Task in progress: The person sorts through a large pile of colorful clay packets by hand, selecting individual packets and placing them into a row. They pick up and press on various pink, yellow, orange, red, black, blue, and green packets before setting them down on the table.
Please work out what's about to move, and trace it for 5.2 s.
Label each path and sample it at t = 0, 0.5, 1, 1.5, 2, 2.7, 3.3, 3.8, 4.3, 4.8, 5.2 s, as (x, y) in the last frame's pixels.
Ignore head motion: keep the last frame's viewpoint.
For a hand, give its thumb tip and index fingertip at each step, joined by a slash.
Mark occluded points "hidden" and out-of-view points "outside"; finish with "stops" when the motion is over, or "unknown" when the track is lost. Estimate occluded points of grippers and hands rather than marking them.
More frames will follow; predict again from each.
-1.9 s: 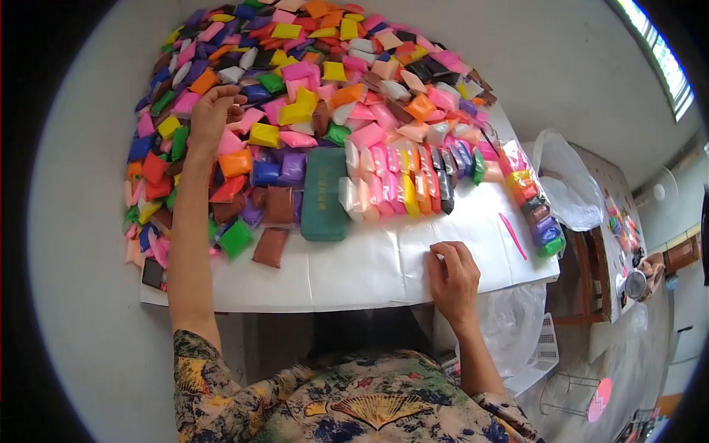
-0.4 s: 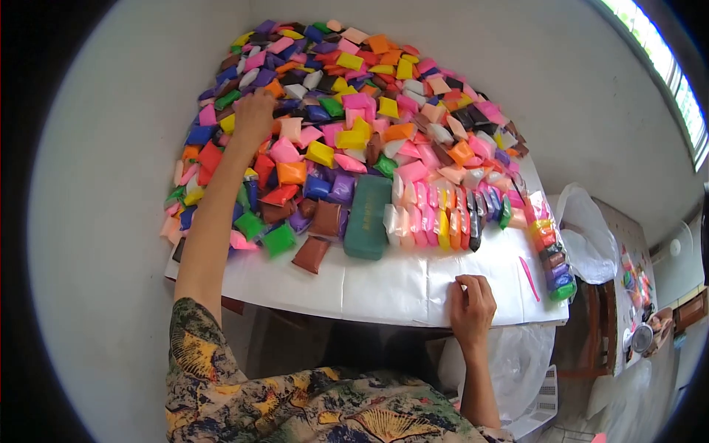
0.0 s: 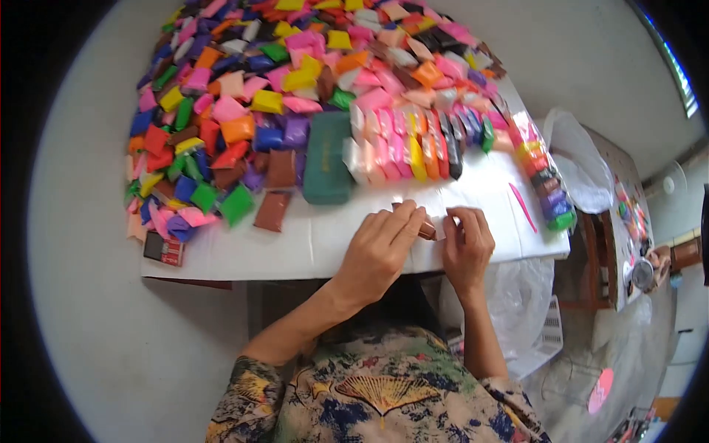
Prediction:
brown clay packet: (421, 226) (412, 234) (400, 233) (426, 231) (431, 232) (434, 229) (446, 228) (483, 166) (470, 161) stops
left hand: (401, 237)/(418, 207) (374, 248)/(385, 224) (387, 249)/(391, 231) (398, 250)/(404, 224) (405, 248)/(408, 235) (411, 248)/(416, 238) (425, 257)/(429, 244) (434, 242)/(435, 227) stops
right hand: (450, 219)/(452, 212) (432, 251)/(433, 219) (416, 255)/(403, 223) (448, 252)/(456, 227) (428, 262)/(449, 243) (439, 256)/(448, 254) (449, 247)/(460, 235) (474, 176)/(490, 170) (469, 176)/(477, 166) (465, 176)/(472, 165) (491, 171)/(504, 146)

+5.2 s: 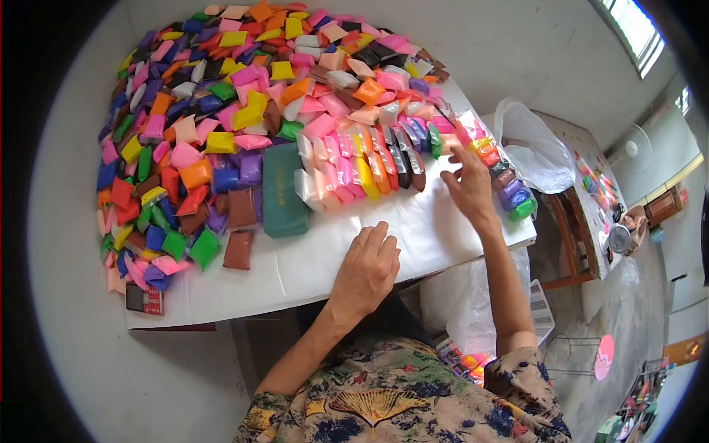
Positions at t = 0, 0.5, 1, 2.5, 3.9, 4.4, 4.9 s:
left hand: (395, 253)/(393, 242) (395, 253)/(392, 241) (395, 255)/(393, 242) (395, 255)/(393, 242) (325, 326)/(323, 302) unknown
right hand: (443, 175)/(451, 149) (432, 161)/(434, 130) (429, 155)/(423, 111) (423, 155)/(406, 114) (407, 227)/(411, 225) stops

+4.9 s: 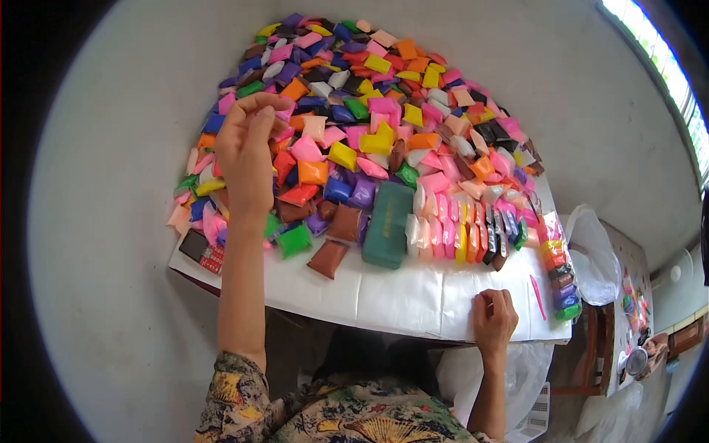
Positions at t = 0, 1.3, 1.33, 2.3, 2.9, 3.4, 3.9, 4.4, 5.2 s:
purple clay packet: (287, 73) hidden hidden (447, 306) (429, 292) (438, 303) (439, 301) (449, 309) (513, 290)
left hand: (266, 110)/(279, 102) (295, 72)/(283, 70) (296, 70)/(286, 68) (441, 293)/(439, 287) (409, 299)/(420, 288) (424, 333)/(423, 315) (420, 322)/(424, 316) (427, 328)/(432, 323) (440, 324)/(449, 314)
right hand: (479, 298)/(483, 298) (489, 296)/(490, 297) (489, 296)/(490, 297) (488, 298)/(492, 293) (421, 319)/(438, 284) (455, 330)/(465, 307) (448, 323)/(453, 321) (455, 332)/(461, 315) (498, 302)/(510, 283)

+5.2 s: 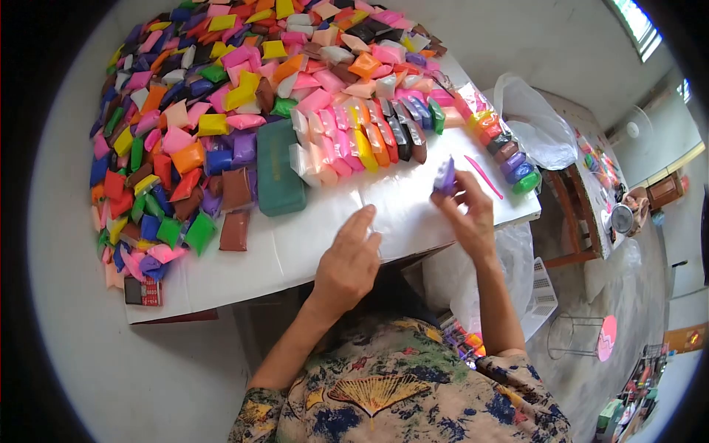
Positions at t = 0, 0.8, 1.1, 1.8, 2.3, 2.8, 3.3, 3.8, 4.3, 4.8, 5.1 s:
purple clay packet: (444, 178) (433, 143) stops
blue clay packet: (218, 161) (218, 161) (218, 161) (213, 153) (209, 147) (399, 231) (373, 221) (391, 229) (394, 226) (451, 187) (457, 141)
left hand: (373, 248)/(375, 234) (371, 249)/(373, 233) (359, 252)/(359, 237) (219, 172)/(224, 152) (197, 160)/(195, 137) (367, 230)/(394, 208) (358, 254)/(366, 233) (382, 258)/(377, 243) (380, 255)/(381, 245) (393, 235)/(395, 218) (390, 237)/(388, 225)
right hand: (433, 199)/(439, 172) (437, 157)/(439, 139) (437, 159)/(440, 138) (443, 185)/(445, 173) (443, 185)/(445, 174) (425, 219)/(425, 193) (378, 255)/(378, 216) (409, 250)/(417, 235) (408, 250)/(414, 245) (448, 201)/(451, 198) (454, 153)/(465, 148)

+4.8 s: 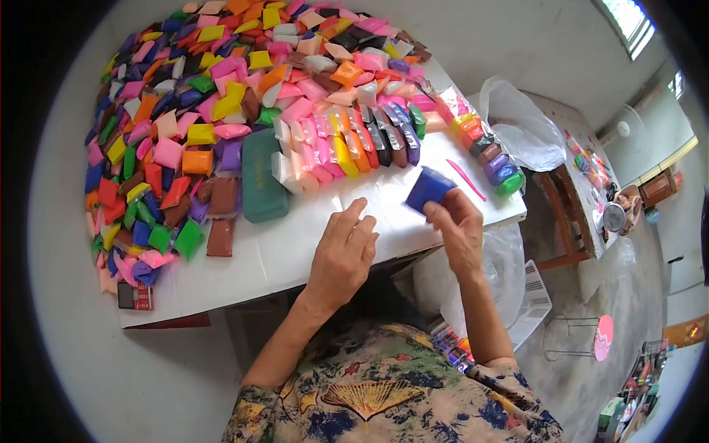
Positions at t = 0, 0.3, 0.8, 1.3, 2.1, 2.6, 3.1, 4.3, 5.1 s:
blue clay packet: (429, 190) (437, 145) (429, 142) stops
green clay packet: (188, 239) (188, 239) (188, 239) (188, 239) (261, 238) (351, 220) (356, 220) (412, 198) (440, 141)
left hand: (371, 239)/(373, 222) (370, 241)/(367, 229) (368, 246)/(367, 232) (181, 259)/(168, 240) (269, 262)/(242, 242) (347, 256)/(324, 217) (341, 235)/(336, 230) (384, 227)/(388, 214) (386, 213)/(386, 203)
right hand: (426, 204)/(430, 201) (434, 157)/(446, 151) (431, 156)/(433, 143) (442, 195)/(444, 184) (446, 194)/(446, 180) (354, 254)/(356, 212) (364, 249)/(365, 213) (417, 209)/(414, 199) (440, 154)/(447, 145)

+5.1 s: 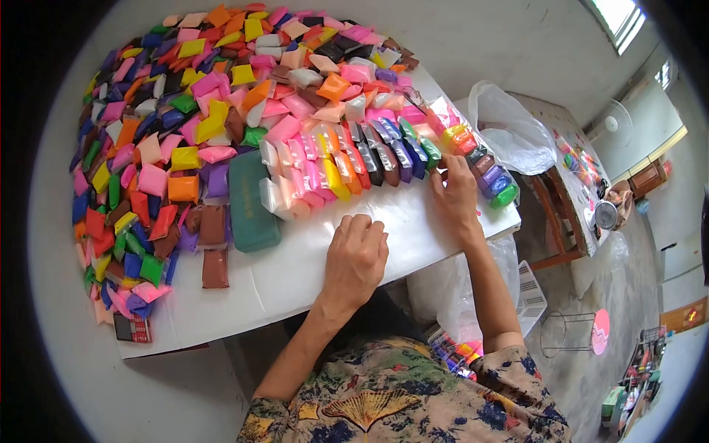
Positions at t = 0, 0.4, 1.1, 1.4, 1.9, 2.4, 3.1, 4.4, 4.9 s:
dark green case: (254, 200) (254, 200) (252, 201) (252, 201) (251, 205) (254, 217) stops
left hand: (381, 238)/(381, 227) (314, 247)/(294, 220) (279, 231)/(240, 216) (275, 236)/(238, 216) (277, 244)/(238, 226) (281, 259)/(243, 241) (281, 254)/(243, 237) (142, 230)/(137, 220) (110, 122)/(104, 132)
right hand: (433, 170)/(439, 160) (434, 171)/(442, 157) (351, 233)/(337, 220) (310, 237)/(284, 220) (300, 238)/(282, 215) (300, 241)/(281, 216) (301, 242)/(283, 217) (322, 260)/(309, 252) (321, 259)/(310, 253)

